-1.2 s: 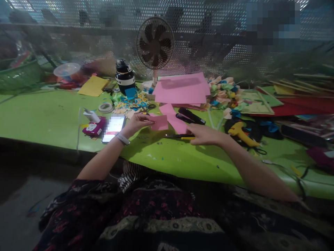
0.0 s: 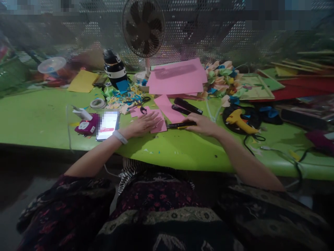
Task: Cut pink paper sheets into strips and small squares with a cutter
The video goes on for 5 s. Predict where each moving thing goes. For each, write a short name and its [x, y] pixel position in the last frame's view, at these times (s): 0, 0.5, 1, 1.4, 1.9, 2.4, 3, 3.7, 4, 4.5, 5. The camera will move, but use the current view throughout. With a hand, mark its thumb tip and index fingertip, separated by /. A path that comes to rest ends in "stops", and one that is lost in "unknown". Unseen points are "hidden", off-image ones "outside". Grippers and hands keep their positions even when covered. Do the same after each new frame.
yellow and black utility cutter: [185, 125] [184, 128] [183, 129] [182, 130] [183, 131] [183, 132] [184, 133] [179, 133] [176, 134] [177, 137] [177, 137]
right hand: [186, 129]/[181, 125] [183, 131]/[177, 127] [184, 133]/[178, 129] [182, 133]/[176, 129] [183, 133]/[176, 129] [182, 134]/[175, 131] [182, 135]/[175, 132] [176, 136]/[170, 133] [175, 137]/[169, 135] [176, 127]/[172, 126] [161, 123]/[161, 122]

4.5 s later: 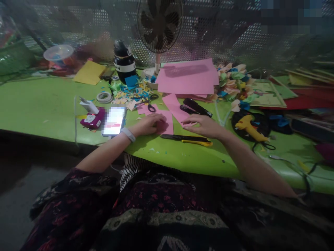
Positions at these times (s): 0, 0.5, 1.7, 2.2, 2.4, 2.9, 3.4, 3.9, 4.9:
folded pink paper piece: [166, 125] [166, 128] [165, 124] [165, 124] [165, 124] [165, 124] [164, 123] [166, 117] [176, 116]
small cut pink paper piece: hidden [164, 117] [142, 107] [142, 105] [143, 109] stops
left hand: [159, 128]/[167, 121] [158, 127]/[165, 123] [136, 109]/[134, 109] [139, 108]/[137, 111] [139, 108]/[137, 110] [142, 107]/[139, 106] [154, 112]/[154, 108] [165, 115]/[161, 109] [169, 108]/[169, 113]
right hand: [184, 128]/[180, 126] [169, 123]/[168, 122] [157, 108]/[158, 109] [155, 107]/[156, 111] [153, 110]/[155, 111] [152, 108]/[154, 111] [164, 119]/[166, 112] [166, 112]/[172, 108] [182, 112]/[178, 112]

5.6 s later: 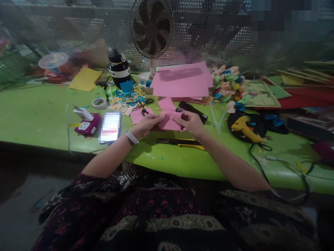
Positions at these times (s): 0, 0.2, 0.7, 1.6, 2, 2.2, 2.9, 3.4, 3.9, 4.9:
folded pink paper piece: [170, 121] [169, 121] [170, 121] [170, 121] [171, 127] [171, 128] [169, 130] [170, 134] [169, 133] [166, 130]
left hand: [170, 117]/[166, 121] [170, 119]/[164, 122] [169, 120]/[165, 120] [170, 120]/[160, 123] [171, 126]/[165, 127] [171, 127]/[164, 129] [168, 122]/[165, 125] [167, 127]/[166, 128] [168, 128]/[166, 128] [165, 122]/[163, 119]
right hand: [170, 119]/[176, 121] [171, 119]/[176, 121] [170, 119]/[174, 120] [170, 118]/[172, 119] [169, 120]/[174, 123] [169, 120]/[175, 124] [173, 124]/[174, 125] [172, 128]/[175, 130] [172, 127]/[174, 128] [166, 128]/[172, 128]

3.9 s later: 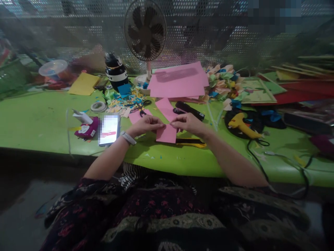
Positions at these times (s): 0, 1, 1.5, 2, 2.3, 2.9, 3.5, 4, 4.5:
yellow and black utility cutter: [182, 142] [182, 142] [181, 141] [196, 122] [190, 123] [187, 128] [184, 131] [183, 131] [181, 133]
folded pink paper piece: [166, 133] [163, 130] [160, 118] [156, 131] [156, 135] [156, 137] [159, 127] [162, 130] [163, 130]
left hand: [166, 127]/[164, 128] [163, 122]/[161, 120] [158, 118]/[154, 112] [156, 129]/[154, 128] [155, 134]/[156, 133] [156, 137]/[155, 134] [162, 123]/[161, 118] [164, 139]/[170, 129] [164, 151]/[168, 130]
right hand: [169, 126]/[171, 128] [163, 128]/[170, 128] [176, 146]/[177, 139] [190, 130]/[185, 125] [184, 127]/[176, 120] [184, 131]/[174, 126] [186, 133]/[174, 128] [188, 134]/[177, 129] [187, 134]/[175, 133]

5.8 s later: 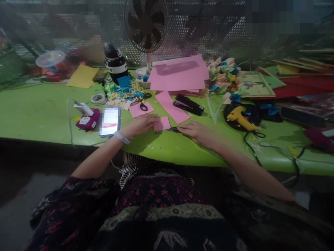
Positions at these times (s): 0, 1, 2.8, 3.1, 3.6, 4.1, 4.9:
yellow and black utility cutter: [180, 130] [173, 133] [181, 135] stops
folded pink paper piece: [162, 124] [162, 124] [136, 107] [137, 107] [138, 107] [139, 108] [142, 106]
left hand: [155, 125]/[161, 120] [154, 128]/[161, 123] [135, 109]/[135, 106] [136, 111]/[136, 110] [137, 114]/[138, 112] [138, 116]/[141, 115] [143, 116]/[142, 105]
right hand: [186, 132]/[174, 131] [177, 135]/[165, 134] [148, 109]/[149, 108] [149, 110]/[150, 112] [149, 110]/[151, 112] [150, 109]/[152, 111] [151, 108]/[154, 110]

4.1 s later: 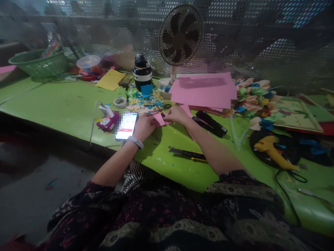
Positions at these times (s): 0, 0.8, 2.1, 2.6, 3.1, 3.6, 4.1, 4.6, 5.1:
long pink paper strip: [186, 113] [186, 113] [189, 122] [191, 123] [192, 123] [192, 125] [190, 127] [188, 127] [191, 115]
left hand: [153, 124]/[156, 123] [158, 125]/[159, 114] [165, 124]/[168, 119] [181, 127]/[181, 127] [187, 126]/[185, 128] [188, 116]/[186, 123] [189, 125]/[184, 122] [185, 118]/[183, 120] [188, 115]/[191, 119]
right hand: [166, 119]/[168, 122] [167, 119]/[171, 121] [195, 137]/[196, 136] [199, 131]/[200, 134] [197, 127]/[207, 136] [195, 123]/[195, 129] [192, 129]/[191, 129] [189, 135]/[180, 133] [193, 127]/[193, 128]

